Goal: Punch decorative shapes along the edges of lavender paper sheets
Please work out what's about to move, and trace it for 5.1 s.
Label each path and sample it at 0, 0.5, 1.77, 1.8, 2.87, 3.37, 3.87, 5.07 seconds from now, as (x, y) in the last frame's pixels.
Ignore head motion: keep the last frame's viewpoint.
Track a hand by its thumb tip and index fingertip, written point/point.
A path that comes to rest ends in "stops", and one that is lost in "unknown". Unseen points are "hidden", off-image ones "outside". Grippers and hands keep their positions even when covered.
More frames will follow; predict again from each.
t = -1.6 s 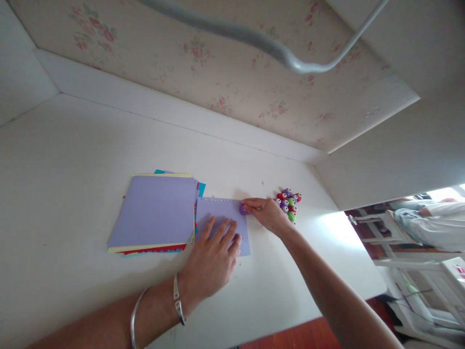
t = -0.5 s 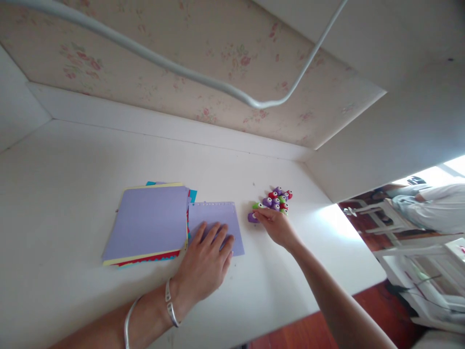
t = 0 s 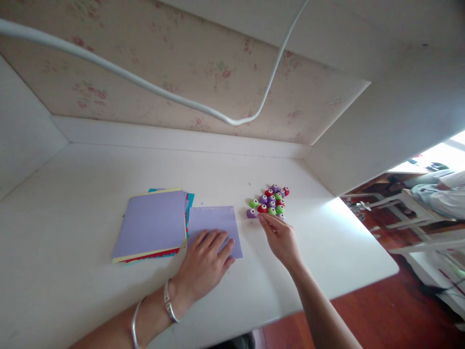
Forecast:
lavender sheet with punched edge: (214, 229) (223, 233) (152, 220) (150, 222) (162, 225) stops
purple craft punch: (251, 213) (251, 213) (251, 213) (251, 213) (203, 173) (180, 153) stops
purple craft punch: (275, 188) (275, 188) (275, 188) (275, 188) hidden hidden (265, 184) (180, 148)
left hand: (232, 258)/(233, 243) (231, 265)/(237, 258) (120, 204)/(121, 204) (119, 205)/(121, 205) (125, 207)/(127, 205) (126, 207)/(129, 206) (129, 207)/(131, 206) (134, 210)/(133, 206)
right hand: (262, 219)/(257, 217) (246, 261)/(237, 245) (255, 231)/(251, 232) (258, 230)/(254, 231) (211, 174)/(214, 175) (207, 168)/(212, 160) (270, 179)/(271, 183) (275, 187)/(275, 184)

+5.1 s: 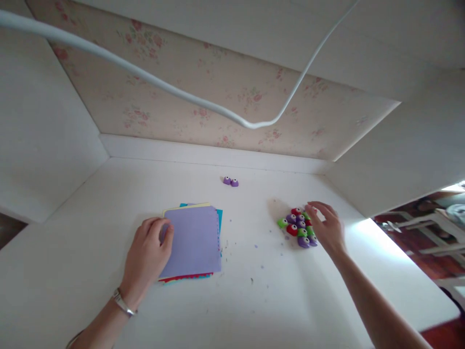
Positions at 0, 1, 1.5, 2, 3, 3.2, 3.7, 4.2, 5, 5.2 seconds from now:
bunch of colorful craft punches: (299, 226) (270, 204) (249, 188) (239, 181) (235, 180) stops
red craft punch: hidden (282, 198) (271, 186) (271, 186) (270, 184) (258, 179) stops
green craft punch: hidden (296, 205) (296, 205) (296, 205) (296, 205) (296, 205) (296, 205) (283, 199) (255, 184) (249, 181)
left hand: (172, 226)/(169, 221) (176, 230)/(170, 223) (176, 230)/(172, 223) (177, 230)/(172, 223) (179, 230)/(174, 223) (179, 229)/(174, 224) (181, 230)/(176, 225) (180, 231)/(177, 226) (178, 230)/(175, 225) (173, 230)/(172, 221)
right hand: (308, 207)/(306, 203) (261, 209)/(260, 201) (241, 190)/(242, 186) (232, 184)/(234, 180) (269, 185)/(267, 178) (254, 182)/(254, 173) (307, 195)/(307, 192) (277, 194)/(275, 193) (249, 174)/(250, 170) (276, 180)/(271, 178)

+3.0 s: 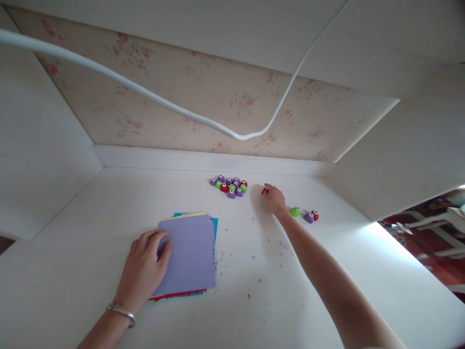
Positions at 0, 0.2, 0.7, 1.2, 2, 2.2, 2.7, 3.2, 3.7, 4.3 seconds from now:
lavender sheet with punched edge: (186, 254) (186, 254) (186, 254) (186, 254) (186, 254) (186, 254) (222, 267) (227, 271) (245, 274) (252, 265)
stack of colored paper: (186, 256) (186, 256) (186, 256) (186, 256) (186, 256) (186, 256) (221, 270) (224, 274) (241, 278) (245, 283)
red craft punch: (265, 191) (251, 187) (247, 189) (247, 189) (247, 189) (247, 189) hidden hidden hidden hidden
green craft punch: (295, 211) (295, 211) (295, 211) (281, 205) (252, 190) (245, 187) stops
left hand: (171, 243)/(166, 235) (170, 242)/(166, 235) (172, 243)/(169, 237) (171, 243)/(170, 238) (169, 243)/(167, 237) (165, 242)/(164, 232) (202, 250)/(199, 238) (196, 254)/(196, 245) (219, 262)/(217, 248) (218, 253)/(211, 239)
right hand: (267, 190)/(265, 183) (250, 187)/(251, 178) (307, 201)/(307, 197) (275, 200)/(274, 198) (245, 180)/(246, 175) (273, 185)/(269, 183) (273, 218)/(268, 213) (247, 253)/(248, 232) (256, 243)/(254, 230) (263, 234)/(264, 221)

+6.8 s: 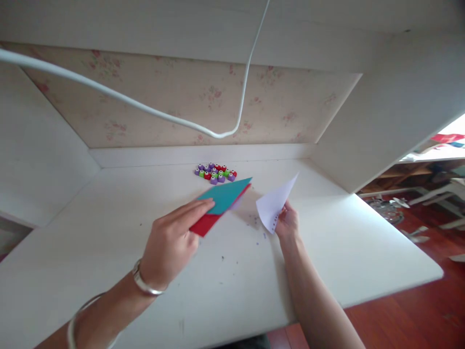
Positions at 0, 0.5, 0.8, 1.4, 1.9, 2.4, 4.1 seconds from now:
lavender sheet with punched edge: (275, 204) (265, 215) (259, 222) (270, 227) stops
stack of colored paper: (224, 204) (203, 252) (205, 254) (212, 248) (212, 248) (212, 248) (203, 256)
teal and red paper sheets: (222, 200) (213, 247) (217, 254) (211, 251) (174, 255) (171, 268) (134, 249)
left hand: (200, 225)/(214, 207) (220, 314)/(221, 263) (206, 261)/(197, 235) (190, 252)/(186, 231) (153, 262)/(151, 258) (155, 272)/(158, 258) (120, 256)/(120, 248)

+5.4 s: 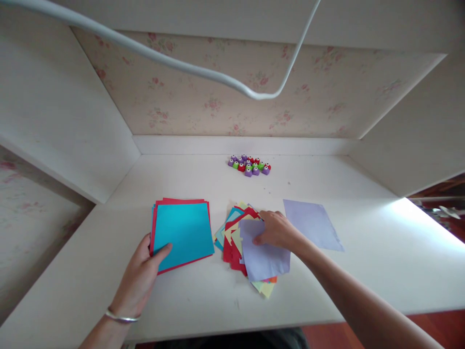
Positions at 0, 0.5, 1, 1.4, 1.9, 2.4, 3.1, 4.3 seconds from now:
stack of colored paper: (254, 248) (253, 251) (281, 234) (274, 258) (249, 233) (246, 210) (244, 205) (234, 224)
teal and red paper sheets: (182, 233) (182, 232) (192, 224) (234, 218) (245, 218) hidden hidden hidden
left hand: (175, 239)/(169, 229) (173, 238)/(168, 228) (183, 232)/(172, 217) (218, 231)/(216, 223) (221, 229)/(224, 220) (229, 216)/(228, 210) (237, 209)/(226, 194) (224, 220)/(214, 211)
right hand: (257, 241)/(258, 224) (257, 238)/(258, 229) (291, 232)/(289, 217) (299, 239)/(291, 246) (266, 223)/(268, 219) (259, 208)/(259, 200) (253, 209)/(254, 194) (312, 248)/(310, 226)

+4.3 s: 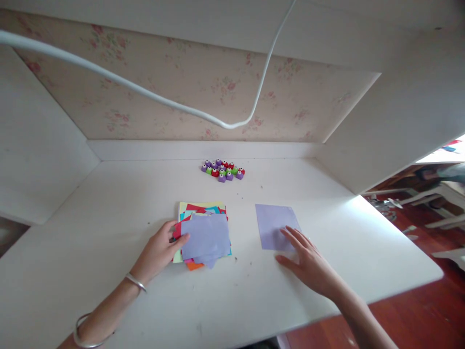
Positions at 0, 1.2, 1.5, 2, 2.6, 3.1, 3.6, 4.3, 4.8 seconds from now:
lavender sheet with punched edge: (278, 227) (261, 230) (262, 229) (262, 229) (262, 229) (262, 229) (255, 229) (233, 233) (238, 240)
stack of colored paper: (203, 236) (204, 230) (203, 229) (203, 229) (201, 230) (181, 236) stops
left hand: (191, 233)/(183, 223) (210, 251)/(216, 235) (208, 248)/(206, 253) (227, 277)/(227, 278) (219, 258)/(212, 270) (220, 260)/(214, 273) (253, 269)/(252, 265) (242, 264)/(245, 250) (243, 264)/(240, 259)
right hand: (279, 253)/(278, 231) (246, 239)/(241, 232) (221, 222)/(219, 228) (210, 250)/(221, 265) (222, 232)/(217, 231) (213, 236)/(204, 228) (256, 228)/(250, 219) (243, 179)/(242, 176) (239, 178)/(239, 175)

